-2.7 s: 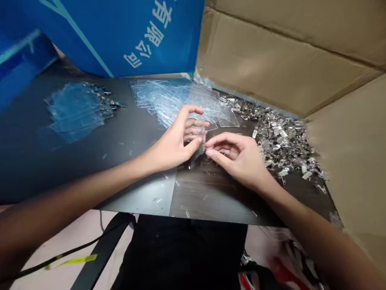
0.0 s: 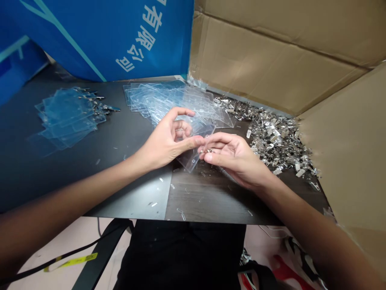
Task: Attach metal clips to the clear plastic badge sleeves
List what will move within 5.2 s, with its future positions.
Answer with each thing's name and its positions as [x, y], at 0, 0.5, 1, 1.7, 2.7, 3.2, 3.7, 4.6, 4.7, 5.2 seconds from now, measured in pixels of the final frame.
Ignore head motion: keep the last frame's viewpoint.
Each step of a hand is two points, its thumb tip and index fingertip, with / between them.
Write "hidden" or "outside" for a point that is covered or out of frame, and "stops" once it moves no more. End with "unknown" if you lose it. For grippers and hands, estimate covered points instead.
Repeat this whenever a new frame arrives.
clear plastic badge sleeve: [194, 147] [186, 146] [183, 148] [187, 144] hidden hidden hidden hidden hidden hidden
clear plastic badge sleeve: hidden hidden hidden hidden hidden hidden hidden [187, 138] [187, 141] [194, 155]
metal badge clip: hidden hidden hidden hidden hidden hidden hidden [221, 129] [224, 132] [203, 150]
left hand: [210, 144]/[197, 118] [203, 135]/[207, 130] [204, 156]/[209, 139] [206, 147]/[197, 138] unknown
right hand: [202, 161]/[201, 144] [205, 157]/[207, 143] [202, 158]/[208, 144] [199, 160]/[204, 141] [249, 127]/[246, 121] [244, 126]/[239, 120] [240, 128]/[234, 124] [219, 132]/[210, 127] [215, 134]/[210, 129] [199, 145]/[206, 158]

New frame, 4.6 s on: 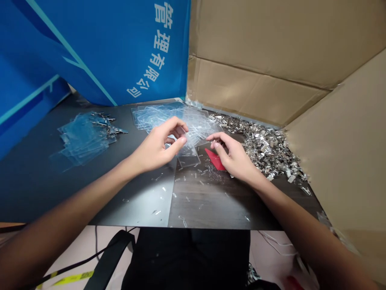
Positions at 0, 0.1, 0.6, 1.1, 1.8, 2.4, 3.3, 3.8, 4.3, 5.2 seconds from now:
clear plastic badge sleeve: [186, 151] [187, 154] [193, 165] [194, 164] [192, 162] [191, 159] [197, 164] [145, 115] [131, 125] [99, 149]
metal badge clip: [215, 143] [218, 145] [201, 161] [204, 160] [209, 154] [207, 154] [209, 160] [159, 118] [145, 121] [108, 129]
left hand: [189, 142]/[188, 135] [190, 145]/[194, 137] [197, 157]/[207, 145] [197, 156]/[205, 147] [200, 159]/[197, 156] [203, 156]/[194, 157] [208, 166]/[196, 164] [161, 113]/[152, 111] unknown
right hand: [214, 145]/[206, 141] [211, 147]/[206, 143] [197, 157]/[203, 167] [199, 156]/[204, 167] [202, 159]/[202, 151] [200, 161]/[201, 152] [203, 165]/[204, 159] [246, 137]/[239, 133] [260, 140]/[253, 140] [248, 129]/[240, 127]

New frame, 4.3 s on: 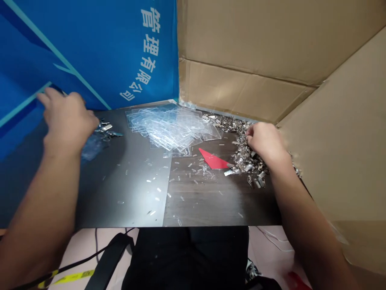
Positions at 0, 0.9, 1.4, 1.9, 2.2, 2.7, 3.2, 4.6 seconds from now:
clear plastic badge sleeve: [123, 129] [93, 153] stops
metal badge clip: [136, 124] [100, 134] stops
clear plastic badge sleeve: hidden hidden [167, 136] [184, 166] [187, 171] [187, 171] [186, 170] [182, 165]
metal badge clip: hidden hidden hidden [205, 164] [200, 170] [199, 171] [196, 166] [190, 165]
right hand: [252, 138]/[246, 138] [239, 128]/[232, 127] [211, 140]/[205, 139] [195, 156]/[194, 153] [189, 167]/[193, 159] [191, 171]/[191, 164] [190, 170]/[189, 160] [186, 173]/[190, 161]

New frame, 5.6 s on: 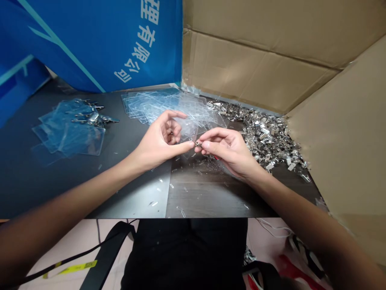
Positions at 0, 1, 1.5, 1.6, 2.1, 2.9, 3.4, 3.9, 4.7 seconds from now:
clear plastic badge sleeve: [184, 135] [167, 117] [71, 91] [73, 93] [89, 101] [110, 111] stops
metal badge clip: [199, 144] [182, 130] [149, 126] [143, 126] [117, 122] stops
clear plastic badge sleeve: hidden hidden hidden hidden hidden hidden [166, 120] [177, 135] [192, 144]
metal badge clip: hidden hidden hidden hidden hidden hidden hidden [204, 141] [196, 145]
left hand: [195, 148]/[187, 120] [185, 123]/[167, 94] [112, 93]/[73, 85] [117, 102]/[81, 89] [164, 118]/[168, 104] [161, 120]/[166, 122] [153, 110]/[159, 107] [174, 128]/[185, 117] [188, 147]/[197, 108]
right hand: [198, 147]/[200, 141] [217, 128]/[214, 122] [251, 123]/[249, 118] [254, 122]/[250, 117] [263, 105]/[254, 100] [227, 121]/[219, 115] [222, 128]/[212, 118] [206, 137]/[199, 138] [196, 142]/[202, 151]

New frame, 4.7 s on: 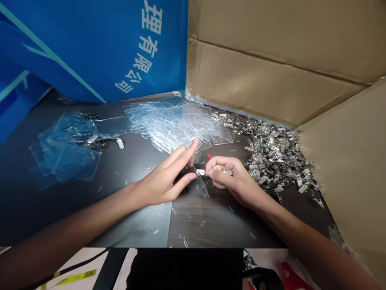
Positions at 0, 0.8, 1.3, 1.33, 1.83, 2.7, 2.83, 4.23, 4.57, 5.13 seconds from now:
clear plastic badge sleeve: [198, 175] [195, 185] [193, 182] [193, 182] [189, 181] [190, 184] [190, 185] hidden hidden hidden
metal badge clip: [203, 172] [214, 177] [208, 168] [207, 168] [205, 173] [206, 175] [208, 176] hidden hidden hidden
left hand: [193, 173]/[205, 138] [194, 182]/[211, 147] [195, 175]/[195, 178] [196, 176]/[195, 177] [192, 169]/[197, 173] [193, 169]/[196, 176] [194, 170]/[197, 176] [82, 107]/[67, 103] [162, 138]/[168, 129] [167, 143]/[173, 143]
right hand: [202, 171]/[208, 178] [192, 185]/[201, 186] [200, 175]/[203, 165] [200, 176]/[204, 165] [201, 179]/[200, 174] [197, 180]/[200, 176] [199, 180]/[200, 176] [241, 137]/[236, 135] [246, 136]/[240, 136] [248, 133]/[245, 134]

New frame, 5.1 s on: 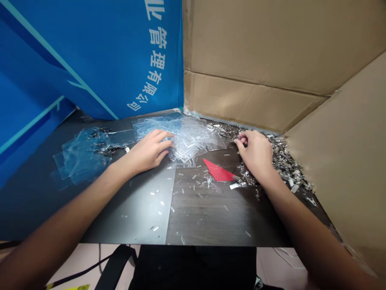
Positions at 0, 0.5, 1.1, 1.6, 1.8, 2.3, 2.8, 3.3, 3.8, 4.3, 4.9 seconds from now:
clear plastic badge sleeve: hidden hidden [184, 160] [186, 168] [185, 169] [186, 170] [189, 166] [188, 170] [189, 169] [193, 168] [193, 170]
metal badge clip: hidden hidden [207, 160] [205, 169] [205, 171] [209, 180] [209, 184] [206, 185] [204, 180] [208, 177] hidden
left hand: [168, 150]/[173, 150] [169, 147]/[174, 149] [182, 158]/[191, 151] [183, 164]/[193, 151] [185, 167]/[190, 161] [186, 172]/[187, 158] [197, 163]/[195, 151] [198, 165]/[197, 146] [198, 165]/[200, 155] [198, 170]/[199, 154] [198, 166]/[188, 165]
right hand: [238, 139]/[237, 140] [235, 135]/[240, 143] [209, 158]/[206, 159] [200, 170]/[196, 172] [196, 172]/[197, 177] [195, 177]/[196, 181] [195, 177]/[196, 184] [194, 178]/[192, 184] [200, 176]/[192, 173] [200, 175]/[199, 173] [199, 166]/[200, 179]

